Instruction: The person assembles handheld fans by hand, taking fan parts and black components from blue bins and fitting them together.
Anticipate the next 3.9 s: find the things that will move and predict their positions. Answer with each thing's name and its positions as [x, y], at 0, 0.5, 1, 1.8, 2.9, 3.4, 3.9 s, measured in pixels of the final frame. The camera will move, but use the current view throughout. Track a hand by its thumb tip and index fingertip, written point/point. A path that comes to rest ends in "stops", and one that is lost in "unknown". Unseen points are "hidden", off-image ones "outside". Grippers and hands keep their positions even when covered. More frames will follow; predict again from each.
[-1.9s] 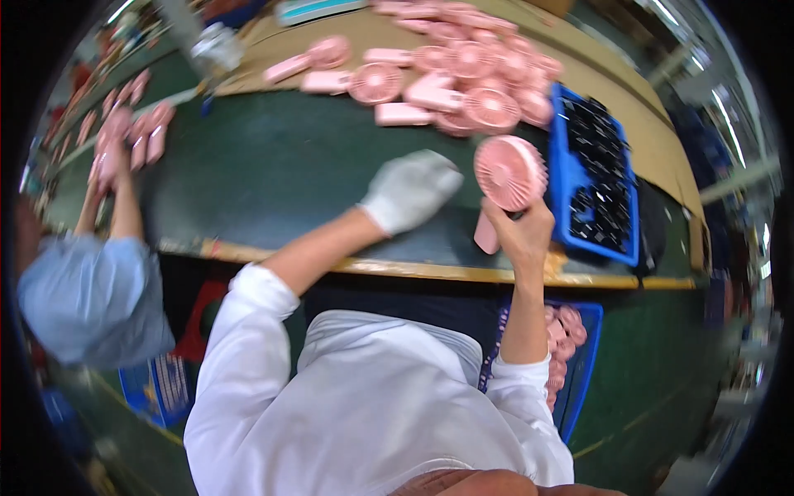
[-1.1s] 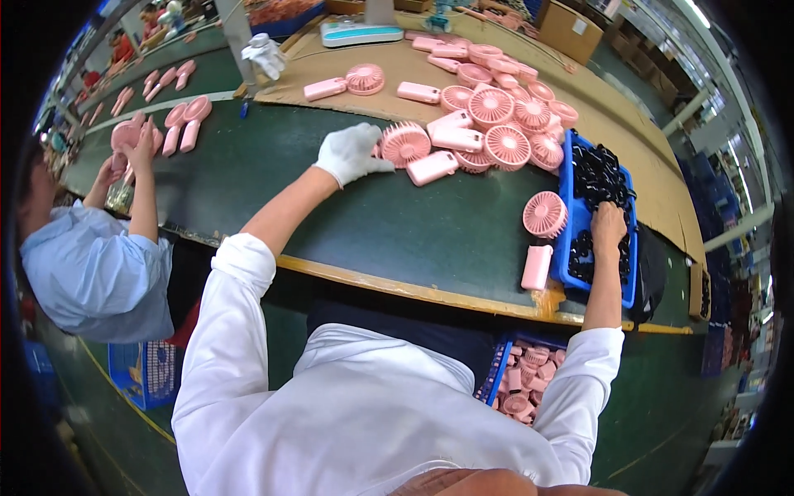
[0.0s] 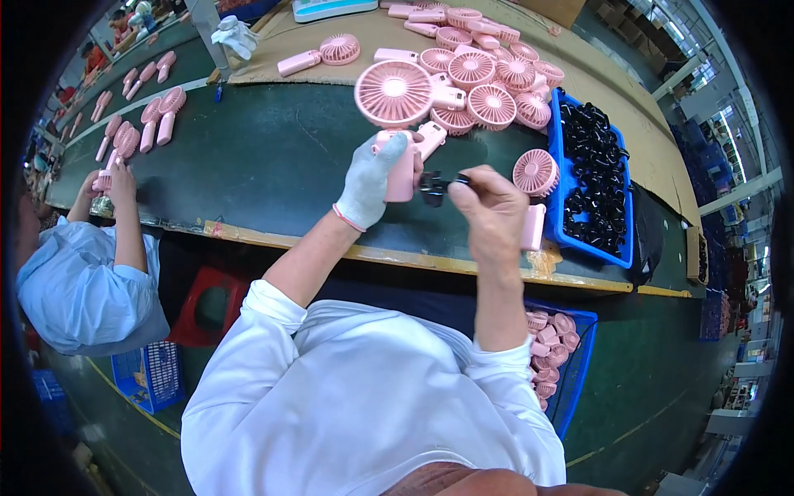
pink handheld fan: [396, 119] [420, 143] [383, 123] [390, 130] [449, 178] [521, 197] [558, 234]
black plastic clip: [435, 187] [427, 182] [412, 178] [417, 172] [439, 191] [509, 206] [557, 248]
left hand: [397, 136]/[415, 142] [428, 184]/[423, 188] [405, 166]/[394, 151] [401, 144]/[399, 156] [421, 161]/[443, 208] [412, 308]/[417, 290] [395, 287]/[397, 283]
right hand: [448, 189]/[452, 178] [442, 169]/[433, 173] [426, 181]/[429, 179] [430, 169]/[426, 167] [456, 174]/[426, 185] [513, 200]/[509, 195] [570, 247]/[540, 232]

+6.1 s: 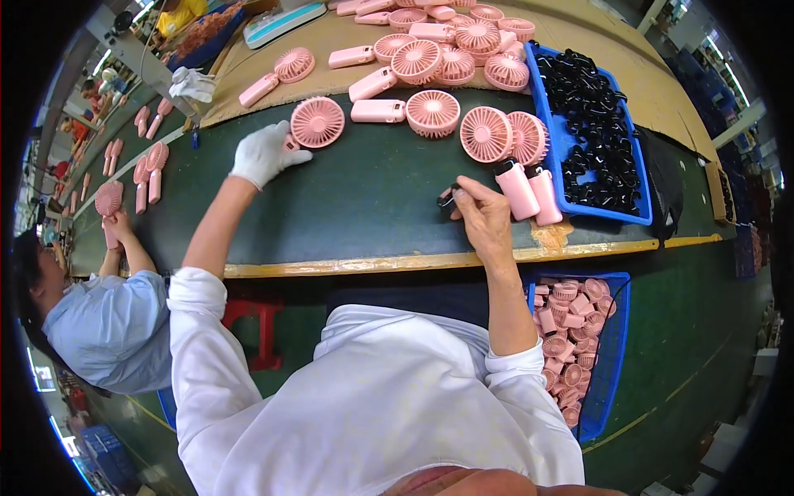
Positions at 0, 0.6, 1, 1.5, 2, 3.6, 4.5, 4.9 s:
pink handheld fan: [533, 159] [533, 159] [533, 159] [533, 159] [533, 159] [534, 178] [559, 363] hidden
pink handheld fan: [499, 155] [499, 155] [499, 155] [499, 155] [499, 155] [491, 157] [554, 360] hidden
pink handheld fan: [308, 130] [296, 145] [362, 176] [361, 171] [412, 171] [476, 182] [554, 362] hidden
pink handheld fan: [414, 113] [414, 113] [414, 113] [414, 113] [414, 113] [430, 133] [440, 146] [480, 179]
black plastic clip: [448, 197] [390, 203] [370, 188] [395, 185] [415, 183] hidden hidden hidden
left hand: [304, 153]/[283, 137] [288, 151]/[307, 160] [357, 186]/[389, 193] [387, 183]/[392, 218] [386, 163]/[425, 203] [418, 111]/[418, 96] [418, 143]/[414, 125] [462, 196]/[448, 174]
right hand: [452, 191]/[448, 179] [391, 205]/[395, 197] [379, 196]/[373, 184] [403, 195]/[408, 189] [426, 164]/[404, 178] [467, 199]/[498, 180] [546, 357]/[550, 362] [570, 339]/[563, 338]

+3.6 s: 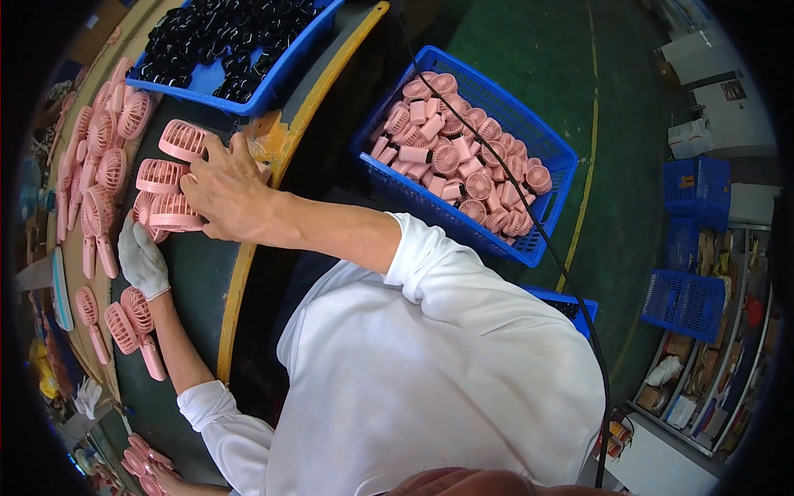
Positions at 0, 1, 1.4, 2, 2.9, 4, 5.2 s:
pink handheld fan: [198, 146] [467, 163] hidden hidden hidden hidden hidden
pink handheld fan: [176, 179] [462, 165] hidden hidden hidden hidden hidden
pink handheld fan: [184, 212] [459, 173] hidden hidden hidden hidden hidden
pink handheld fan: [149, 223] [154, 226] [175, 210] [181, 229] [110, 281] [125, 256] [116, 193]
pink handheld fan: [138, 333] [138, 333] [138, 333] [138, 333] [138, 333] [138, 333] [147, 286]
black plastic clip: hidden hidden hidden hidden [144, 196] [150, 233] [178, 127]
left hand: [133, 222]/[127, 210] [154, 237]/[142, 232] [205, 219]/[179, 227] [213, 221]/[192, 235] [128, 249]/[139, 232] [151, 230]/[160, 222] [165, 297]/[147, 307]
right hand: [205, 218]/[200, 178] [453, 172]/[461, 170] [448, 140]/[443, 145] [199, 61]/[215, 46] [147, 195]/[140, 172] [139, 208]/[150, 227] [229, 36]/[231, 29]

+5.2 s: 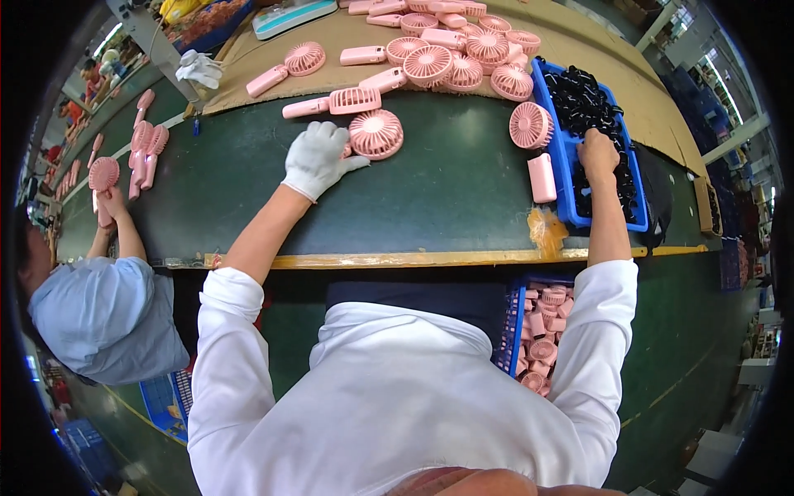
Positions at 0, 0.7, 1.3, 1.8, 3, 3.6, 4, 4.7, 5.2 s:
pink handheld fan: [361, 139] [392, 154] [404, 125] [424, 123] [449, 153] [459, 160] [458, 159] [449, 164] [509, 138]
black plastic clip: hidden hidden [491, 123] [452, 161] [432, 179] [447, 184] [441, 181] hidden hidden
left hand: [359, 163]/[340, 142] [385, 168]/[353, 169] [397, 119]/[413, 127] [444, 168]/[434, 151] [461, 189]/[433, 186] [466, 201]/[438, 187] [459, 186]/[442, 180] [415, 160]/[443, 190] [304, 220]/[296, 167]
right hand: [584, 144]/[588, 142] [578, 135]/[577, 137] [486, 137]/[500, 118] [446, 180]/[452, 159] [447, 195]/[448, 187] [465, 186]/[458, 190] [484, 175]/[453, 180] [430, 176]/[444, 156] [502, 143]/[516, 146]

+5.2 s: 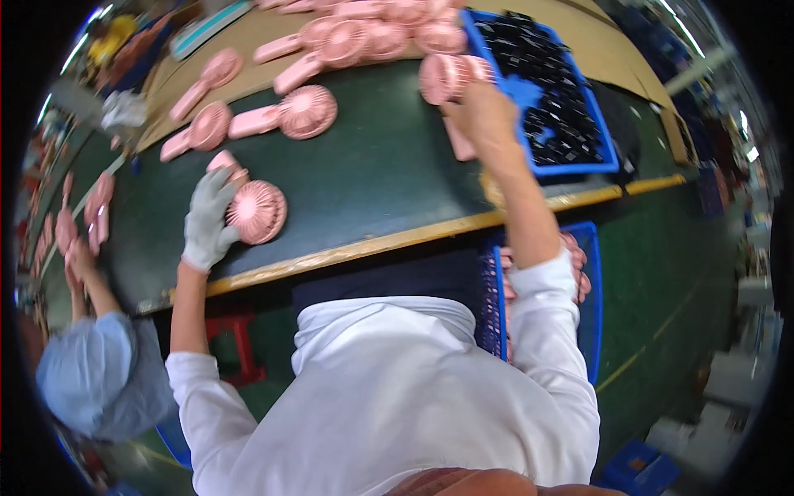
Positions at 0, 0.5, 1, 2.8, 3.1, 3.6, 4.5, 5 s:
pink handheld fan: [290, 115] [290, 115] [290, 115] [290, 115] [290, 115] [307, 111] [360, 180] [364, 185]
pink handheld fan: [248, 200] [280, 183] [291, 146] [367, 142] [347, 140] [431, 96] stops
black plastic clip: hidden hidden hidden [366, 168] hidden hidden [428, 102] [428, 102]
left hand: [250, 231]/[234, 178] [279, 205]/[264, 171] [291, 160]/[262, 172] [359, 152]/[366, 175] [318, 146]/[340, 135] [297, 116]/[279, 94] [361, 196]/[341, 168] [369, 206]/[337, 194]
right hand: [445, 105]/[462, 106] [517, 100]/[511, 94] [525, 88]/[526, 75] [380, 136]/[349, 155] [330, 158]/[343, 131] [436, 89]/[445, 93] [529, 95]/[535, 93] [419, 145]/[424, 136]

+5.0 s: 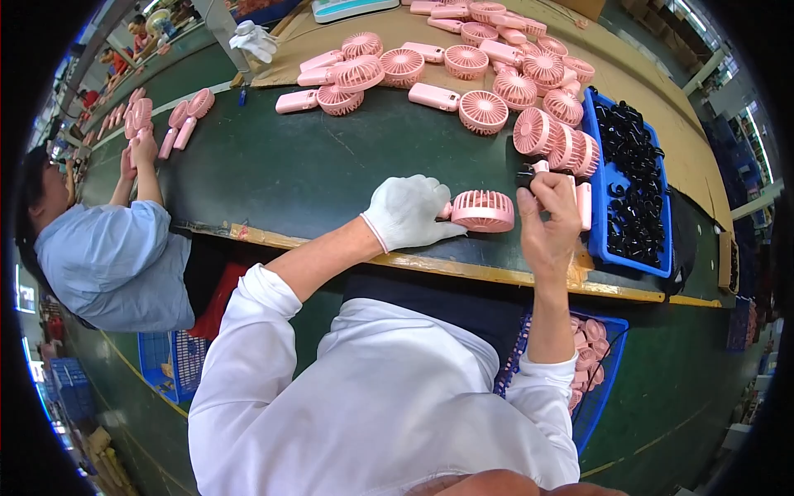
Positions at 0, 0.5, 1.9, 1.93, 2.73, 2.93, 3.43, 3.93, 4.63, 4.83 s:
pink handheld fan: [463, 211] [448, 160] [536, 162] [541, 166] [573, 205] [567, 196] [513, 160] [529, 162] [517, 161] [517, 161]
pink handheld fan: [466, 107] [466, 107] [466, 107] [466, 107] [466, 107] [466, 107] [466, 107] [477, 111] [437, 145] [435, 157]
black plastic clip: [525, 177] [457, 192] [520, 176] [523, 179] [508, 180] [505, 180] [496, 181] [508, 174] [520, 167] [520, 167]
left hand: [455, 231]/[430, 210] [443, 177]/[453, 186] [492, 166]/[511, 180] [497, 169]/[517, 180] [523, 224]/[530, 186] [515, 217]/[528, 177] [485, 226]/[488, 215] [470, 128]/[456, 90] [423, 170]/[401, 136] [421, 181]/[398, 151]
right hand: [520, 194]/[527, 188] [460, 214]/[463, 208] [530, 166]/[509, 156] [539, 171]/[514, 157] [572, 223]/[530, 166] [551, 201]/[525, 167] [506, 195]/[490, 153] [517, 173]/[540, 160] [611, 178]/[619, 184] [619, 195]/[621, 193]

